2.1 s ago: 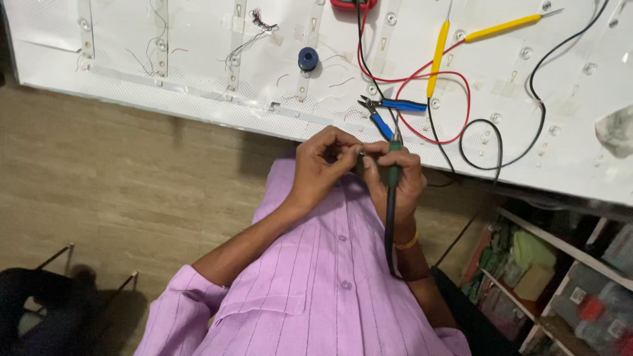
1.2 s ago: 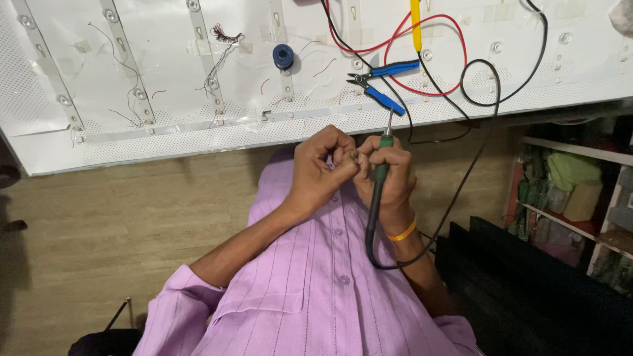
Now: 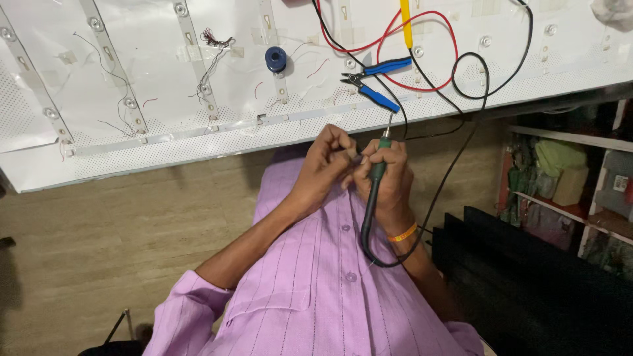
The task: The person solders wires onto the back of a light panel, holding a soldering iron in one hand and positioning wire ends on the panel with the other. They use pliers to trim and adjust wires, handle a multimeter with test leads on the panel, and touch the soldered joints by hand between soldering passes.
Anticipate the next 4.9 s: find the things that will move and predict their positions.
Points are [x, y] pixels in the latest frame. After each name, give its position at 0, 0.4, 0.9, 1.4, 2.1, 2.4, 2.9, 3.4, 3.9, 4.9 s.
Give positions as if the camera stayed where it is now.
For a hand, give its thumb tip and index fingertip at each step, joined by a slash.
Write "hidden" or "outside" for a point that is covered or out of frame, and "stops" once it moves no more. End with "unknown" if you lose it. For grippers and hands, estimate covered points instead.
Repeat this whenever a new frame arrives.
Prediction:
green and black soldering iron: [379, 168] [372, 172] [415, 163] [386, 182] [374, 178] [374, 177] [374, 176] [407, 164] [379, 170] [408, 152]
short thin red wire: [356, 158] [354, 164] [347, 151] [360, 147] [364, 140] [364, 139] [364, 137] [363, 143] [361, 164] [341, 143]
left hand: [353, 151]/[349, 144] [353, 169]/[345, 164] [343, 152]/[343, 151] [353, 148]/[353, 144] [358, 140]/[358, 139] [359, 140]/[357, 141] [359, 137]/[360, 137] [359, 147]/[353, 144] [362, 166]/[344, 167] [336, 147]/[331, 152]
right hand: [367, 155]/[378, 152] [359, 159]/[364, 159] [396, 150]/[411, 144] [370, 177]/[399, 164] [359, 163]/[376, 158] [362, 166]/[379, 160] [359, 172]/[379, 158] [377, 149]/[399, 150] [354, 156]/[374, 156] [393, 142]/[398, 135]

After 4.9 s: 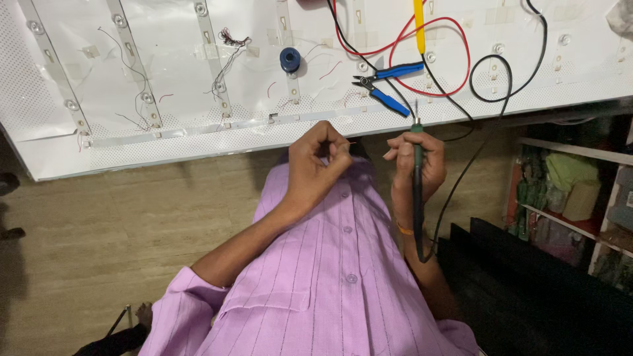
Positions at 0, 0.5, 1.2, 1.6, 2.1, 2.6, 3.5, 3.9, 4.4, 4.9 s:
green and black soldering iron: [417, 155] [401, 85] [409, 158] [406, 162] [403, 160] [430, 168] [383, 80] [304, 67] [397, 76] [594, 35]
blue-handled cutting pliers: [385, 85] [384, 84] [382, 150] [381, 154] [383, 161] [406, 172] [373, 81] [379, 84] stops
blue solder spool: [290, 59] [290, 59] [290, 59] [290, 59] [290, 59] [290, 59] [290, 59] [289, 59] [373, 70] [558, 39]
short thin red wire: [351, 143] [331, 130] [365, 131] [363, 135] [367, 145] [337, 133] [295, 113] [284, 109] [303, 108] [439, 106]
left hand: [345, 148]/[340, 152] [324, 128]/[327, 127] [355, 132]/[357, 128] [357, 137]/[358, 134] [360, 143]/[360, 137] [329, 134]/[329, 125] [291, 114]/[289, 111] [280, 116]/[276, 116] [298, 109]/[295, 111] [436, 111]/[430, 108]
right hand: [403, 145]/[408, 138] [375, 103]/[390, 82] [361, 158]/[402, 151] [361, 166]/[398, 152] [363, 160]/[398, 153] [385, 164]/[424, 166] [361, 88]/[373, 75] [296, 83]/[297, 71] [369, 89]/[388, 71] [536, 49]/[579, 36]

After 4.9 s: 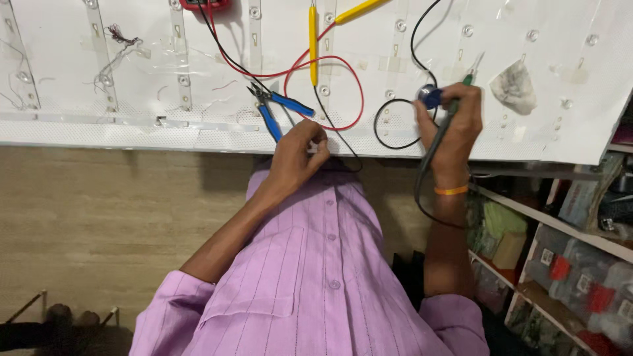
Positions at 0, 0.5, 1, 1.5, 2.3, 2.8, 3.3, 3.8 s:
green and black soldering iron: [458, 99] [385, 62] [411, 154] [381, 142] [374, 138] [378, 139] [378, 133] [374, 132]
blue-handled cutting pliers: [274, 105] [274, 105] [274, 105] [274, 105] [274, 105] [274, 105] [297, 108] [271, 135]
blue solder spool: [429, 96] [371, 71] stops
short thin red wire: [327, 138] [344, 123] [353, 107] [354, 103] [355, 103] [354, 103] hidden hidden
left hand: [324, 143]/[318, 138] [338, 123]/[333, 122] [350, 109]/[347, 107] [352, 107]/[347, 104] [352, 106]/[348, 104] [351, 107]/[346, 104] [289, 106]/[290, 94] [284, 103]/[282, 88]
right hand: [416, 102]/[446, 97] [355, 80]/[379, 61] [398, 147]/[408, 133] [374, 144]/[386, 132] [368, 142]/[376, 133] [373, 144]/[385, 136] [371, 141]/[377, 130] [365, 139]/[366, 133]

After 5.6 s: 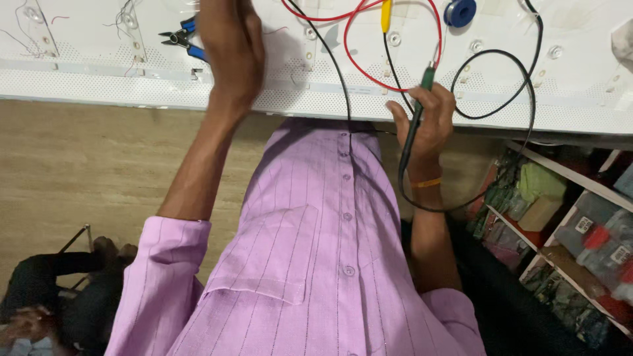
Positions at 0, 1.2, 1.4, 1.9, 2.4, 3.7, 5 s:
green and black soldering iron: [422, 94] [429, 119] [421, 124] [389, 124] [374, 119] [376, 117] [384, 121]
left hand: [252, 1]/outside [381, 66]/[377, 59] [376, 70]/[379, 60] [370, 77]/[379, 64] [369, 75]/[373, 67] [370, 72]/[381, 62] unknown
right hand: [392, 101]/[415, 91] [416, 126]/[421, 117] [409, 131]/[413, 122] [379, 125]/[397, 122] [367, 118]/[380, 112] [366, 115]/[381, 112] [374, 125]/[390, 120]

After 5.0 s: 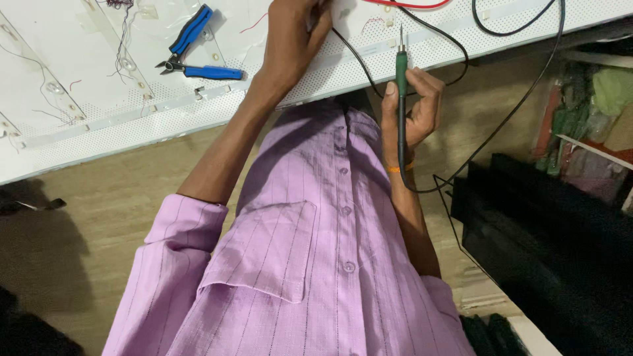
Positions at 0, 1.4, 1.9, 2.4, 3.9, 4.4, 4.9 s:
green and black soldering iron: [402, 77] [587, 8] outside outside [551, 33] outside outside
short thin wire piece: hidden hidden hidden hidden [401, 37] [573, 84] [500, 95]
right hand: [391, 85]/[408, 73] [560, 21]/[572, 5] outside outside [521, 59]/[526, 33] [567, 87]/[612, 72] outside

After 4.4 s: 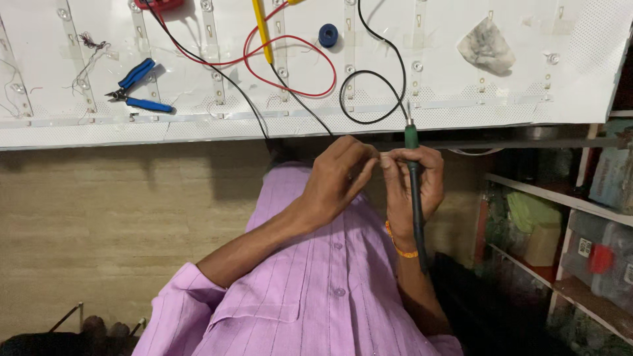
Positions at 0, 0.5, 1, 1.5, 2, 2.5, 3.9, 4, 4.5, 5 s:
green and black soldering iron: [412, 153] [431, 119] outside outside outside outside hidden hidden hidden hidden
blue-handled cutting pliers: [136, 91] [136, 91] [136, 91] [136, 91] [136, 91] [152, 72] [353, 268] [359, 267] [340, 257] [337, 259]
short thin wire piece: [381, 155] [353, 162] [276, 151] [158, 118] [102, 92] [99, 89] [314, 216] [315, 224] [334, 245] [330, 245]
left hand: [374, 163]/[371, 156] [346, 162]/[346, 163] [272, 151]/[273, 157] [153, 121]/[156, 126] [94, 86]/[104, 91] [89, 84]/[99, 89] [313, 214]/[311, 212] [313, 221]/[309, 219] [329, 248]/[330, 241] [323, 248]/[327, 242]
right hand: [384, 160]/[404, 152] [426, 126]/[430, 108] outside outside [147, 95]/[132, 53] [152, 88]/[155, 57] [342, 244]/[355, 247] [341, 245]/[355, 246] [324, 243]/[343, 236] [324, 246]/[339, 237]

